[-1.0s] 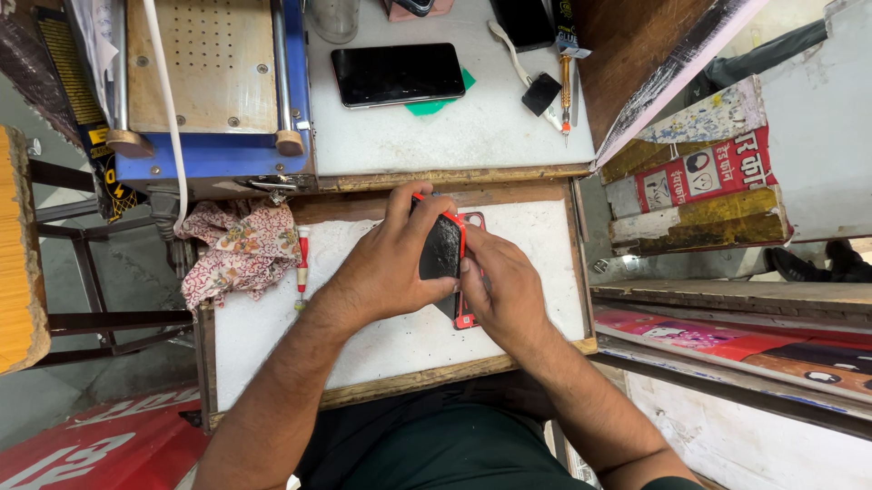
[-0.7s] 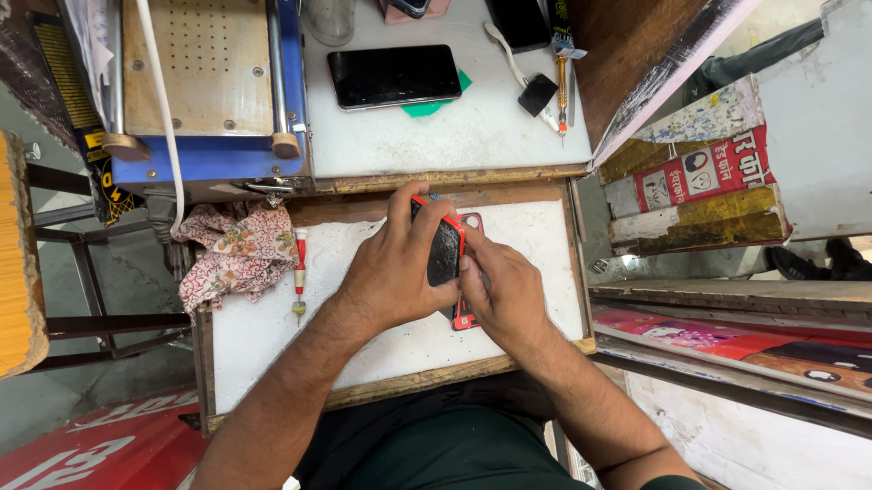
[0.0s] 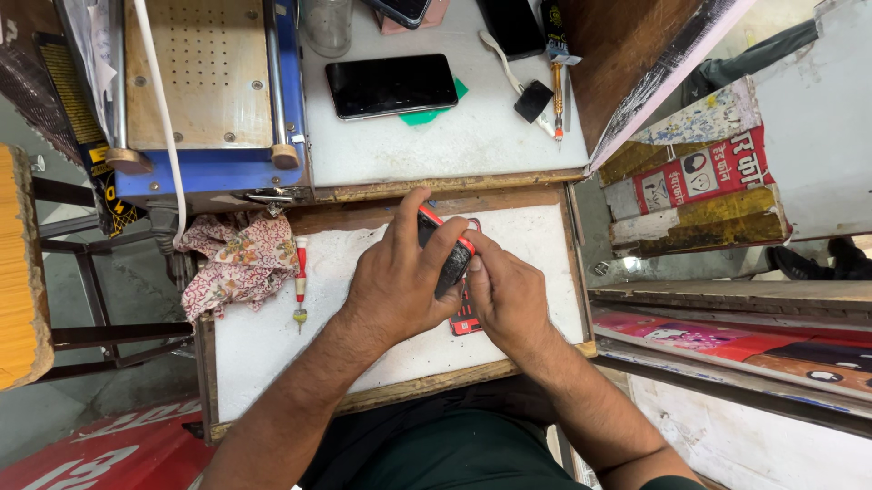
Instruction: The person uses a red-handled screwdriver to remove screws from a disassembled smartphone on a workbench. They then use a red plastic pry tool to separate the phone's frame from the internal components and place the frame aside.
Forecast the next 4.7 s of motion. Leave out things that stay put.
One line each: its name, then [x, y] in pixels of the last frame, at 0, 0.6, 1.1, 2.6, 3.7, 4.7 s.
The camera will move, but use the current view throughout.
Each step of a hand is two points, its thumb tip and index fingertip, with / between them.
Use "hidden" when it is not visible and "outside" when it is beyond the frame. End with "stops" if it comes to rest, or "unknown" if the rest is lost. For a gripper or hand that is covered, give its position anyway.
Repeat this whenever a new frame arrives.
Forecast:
black smartphone body with cracked screen: [447, 259] [471, 261] [469, 245] [479, 259] [392, 286] [398, 290]
red-edged phone mid-frame: [452, 245] [478, 251] [474, 241] [484, 250] [394, 284] [359, 288]
left hand: [457, 288]/[459, 218] [483, 302]/[472, 211] [466, 286]/[455, 203] [454, 256]/[472, 206] [414, 331]/[372, 287] [368, 329]/[345, 288]
right hand: [471, 257]/[464, 230] [499, 258]/[494, 238] [538, 269]/[520, 233] [544, 281]/[504, 263] [469, 214]/[455, 193] [404, 267]/[398, 256]

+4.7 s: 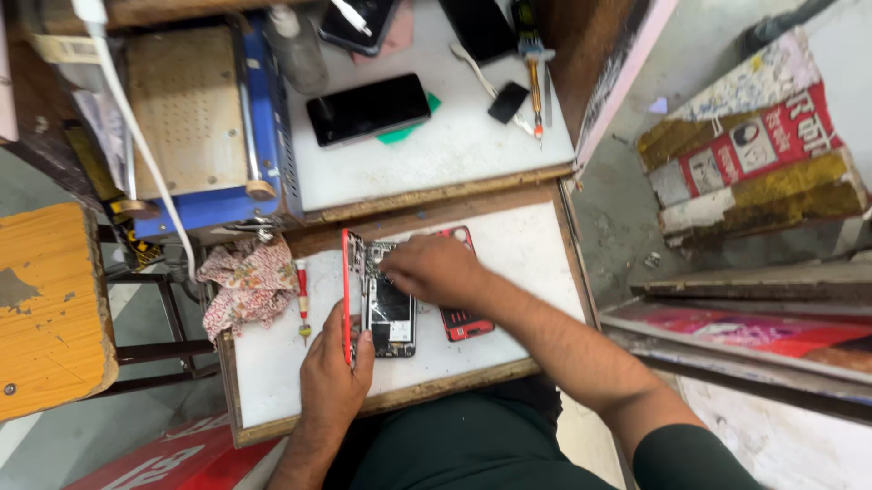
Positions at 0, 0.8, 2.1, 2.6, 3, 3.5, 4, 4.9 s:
red-edged phone mid-frame: [352, 298] [346, 295] [341, 290] [353, 287] [489, 267] [514, 255] [504, 258] [504, 258]
left hand: [366, 335]/[341, 299] [372, 334]/[343, 302] [360, 333]/[334, 304] [356, 336]/[337, 309] [446, 339]/[424, 296] [422, 360]/[399, 316] [394, 332]/[375, 299] [391, 273]/[386, 267]
right hand: [393, 275]/[387, 265] [378, 283]/[376, 273] [377, 294]/[369, 278] [444, 210]/[433, 196] [479, 207]/[464, 202] [492, 209]/[493, 199] [483, 192]/[483, 182] [414, 246]/[421, 235]

